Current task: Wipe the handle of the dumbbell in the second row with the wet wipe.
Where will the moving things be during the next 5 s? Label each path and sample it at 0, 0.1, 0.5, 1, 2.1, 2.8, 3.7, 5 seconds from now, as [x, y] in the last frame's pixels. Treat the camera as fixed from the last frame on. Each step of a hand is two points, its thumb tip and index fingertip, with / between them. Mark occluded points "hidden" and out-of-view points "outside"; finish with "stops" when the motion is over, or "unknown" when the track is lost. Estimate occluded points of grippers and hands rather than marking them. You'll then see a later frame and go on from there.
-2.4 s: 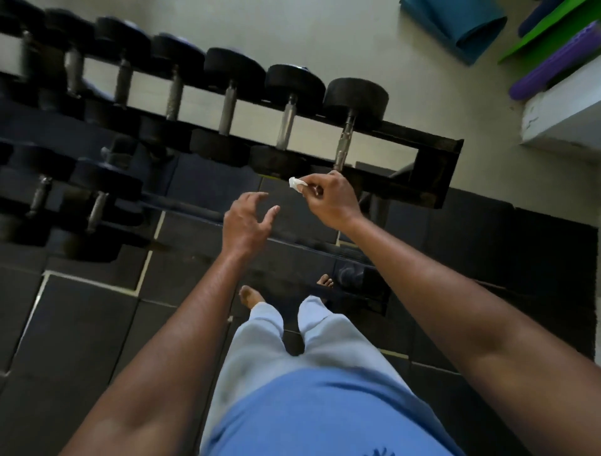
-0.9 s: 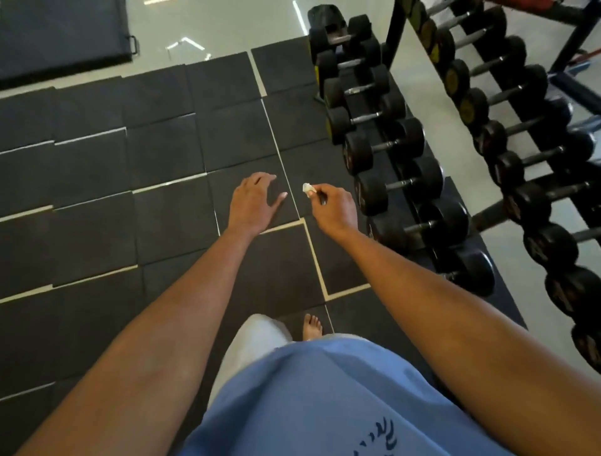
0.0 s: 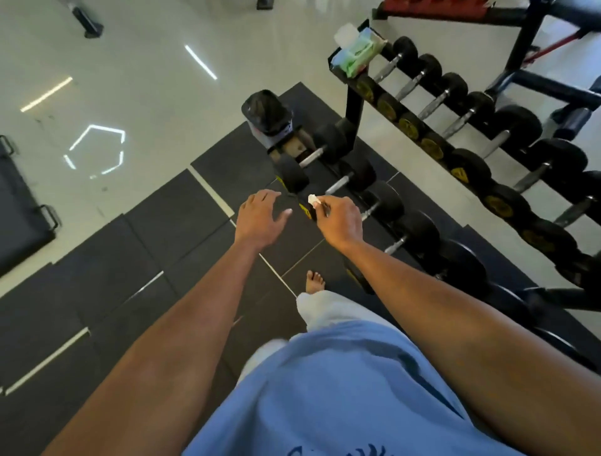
white wet wipe: [313, 200] [309, 175] [311, 129] [308, 148] [297, 158] [307, 169] [301, 163] [325, 156]
left hand: [288, 210]/[276, 195] [286, 184]/[276, 170] [291, 130]/[290, 121] [294, 149]/[297, 143] [288, 162]/[284, 153] stops
right hand: [318, 204]/[317, 201] [313, 178]/[312, 176] [311, 132]/[313, 131] [308, 150]/[310, 150] [297, 160]/[298, 161] [302, 170]/[305, 170] [300, 165]/[301, 163] [324, 155]/[323, 158]

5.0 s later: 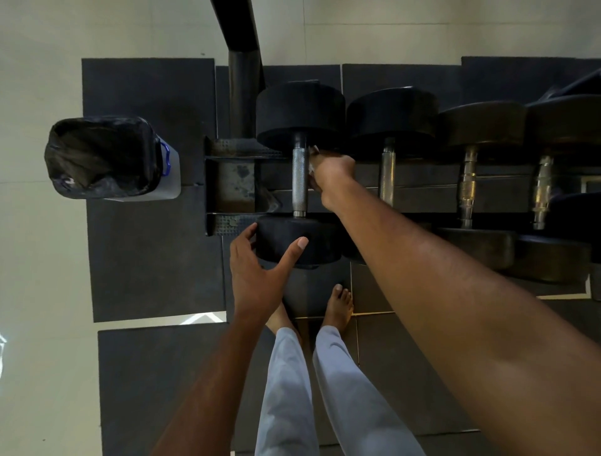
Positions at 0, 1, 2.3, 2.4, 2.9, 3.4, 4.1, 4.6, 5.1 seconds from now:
white wet wipe: [314, 152] [290, 161] [286, 208] [302, 207] [389, 203] [381, 208] [397, 206] [394, 206] [388, 207]
left hand: [300, 244]/[255, 224] [301, 243]/[256, 224] [301, 246]/[257, 227] [301, 245]/[256, 230] [406, 239]/[378, 221] stops
right hand: [308, 152]/[312, 159] [293, 161]/[289, 155] [287, 211]/[286, 212] [303, 202]/[302, 200] [394, 206]/[392, 199] [385, 210]/[380, 206] [394, 217]/[397, 212] [394, 215]/[392, 213] [390, 217]/[386, 206]

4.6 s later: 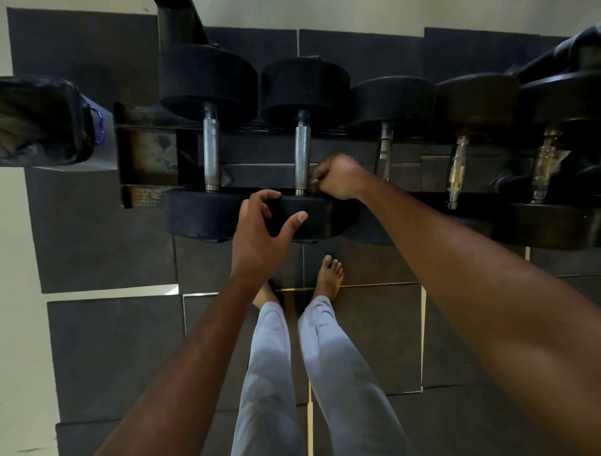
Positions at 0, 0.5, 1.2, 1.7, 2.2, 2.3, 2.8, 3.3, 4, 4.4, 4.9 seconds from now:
white wet wipe: [313, 182] [300, 183] [303, 127] [315, 135] [316, 161] [315, 170] [293, 126] [279, 140] [283, 186] [379, 175] [377, 199]
left hand: [301, 215]/[276, 197] [301, 216]/[277, 196] [299, 217]/[275, 198] [300, 216]/[276, 197] [299, 216]/[276, 197] [299, 217]/[276, 197] [300, 217]/[276, 197] [298, 216]/[274, 197] [299, 217]/[275, 196] [338, 223]/[317, 204] [396, 232]/[373, 209]
right hand: [312, 191]/[311, 190] [300, 193]/[299, 182] [300, 129]/[305, 134] [308, 129]/[312, 137] [307, 150]/[314, 158] [308, 168]/[311, 172] [292, 133]/[295, 127] [299, 136]/[303, 144] [290, 188]/[291, 192] [380, 177]/[378, 175] [385, 196]/[375, 196]

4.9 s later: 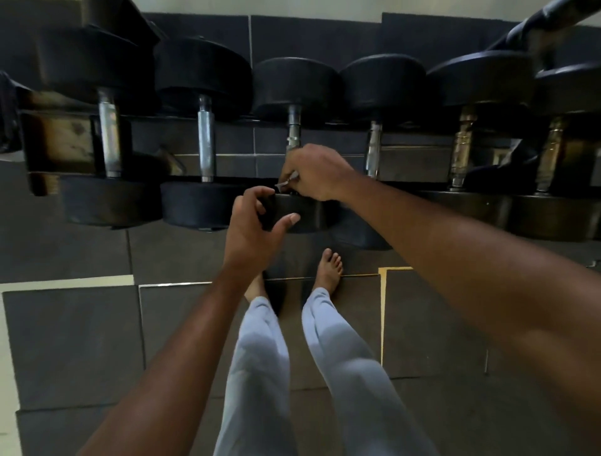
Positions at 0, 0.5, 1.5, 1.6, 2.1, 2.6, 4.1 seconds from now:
white wet wipe: [283, 185] [306, 186] [292, 172] [293, 146] [298, 123] [309, 129] [272, 133]
right hand: [290, 183]/[281, 183] [304, 190]/[307, 187] [291, 175]/[293, 168] [293, 148]/[296, 141] [297, 130]/[301, 130] [305, 126]/[309, 132] [296, 130]/[277, 128]

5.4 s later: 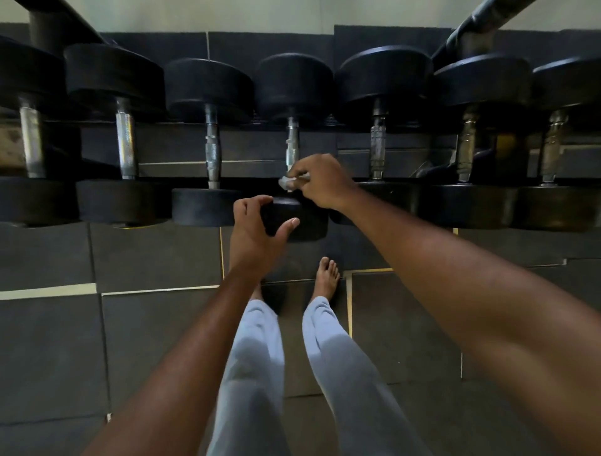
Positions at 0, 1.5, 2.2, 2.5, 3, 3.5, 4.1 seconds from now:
white wet wipe: [287, 182] [298, 180] [295, 127] [294, 126] [306, 130] [307, 166] [300, 181]
right hand: [294, 187]/[287, 181] [300, 182]/[300, 179] [305, 131]/[296, 124] [295, 126]/[296, 127] [298, 129]/[299, 131] [302, 166]/[300, 167] [303, 184]/[313, 187]

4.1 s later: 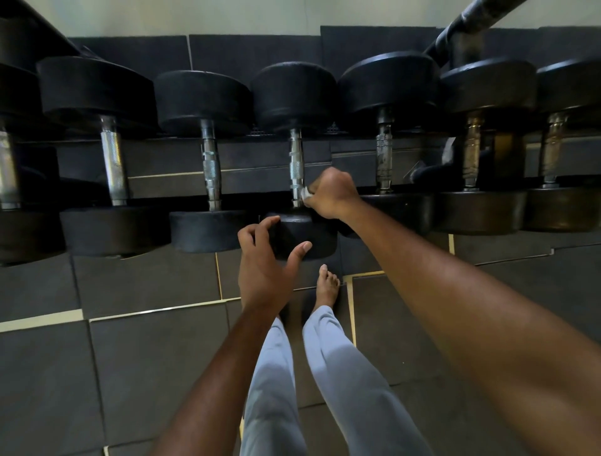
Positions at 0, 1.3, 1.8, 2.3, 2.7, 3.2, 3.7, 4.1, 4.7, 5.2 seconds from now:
white wet wipe: [306, 195] [280, 201] [324, 174] [384, 173] [378, 184] [391, 181] [396, 179] [387, 182] [386, 125] [385, 125]
left hand: [307, 245]/[275, 220] [305, 245]/[274, 219] [312, 243]/[284, 219] [398, 223]/[369, 193] [407, 220]/[370, 192] [411, 221]/[372, 191] [414, 221]/[372, 190] [417, 221]/[375, 190] [414, 223]/[374, 191] [413, 224]/[373, 190]
right hand: [308, 197]/[321, 200] [285, 199]/[287, 196] [331, 177]/[327, 173] [392, 176]/[383, 168] [384, 179]/[378, 180] [394, 189]/[395, 185] [394, 182]/[396, 181] [391, 185]/[384, 180] [393, 123]/[390, 123] [390, 122]/[388, 130]

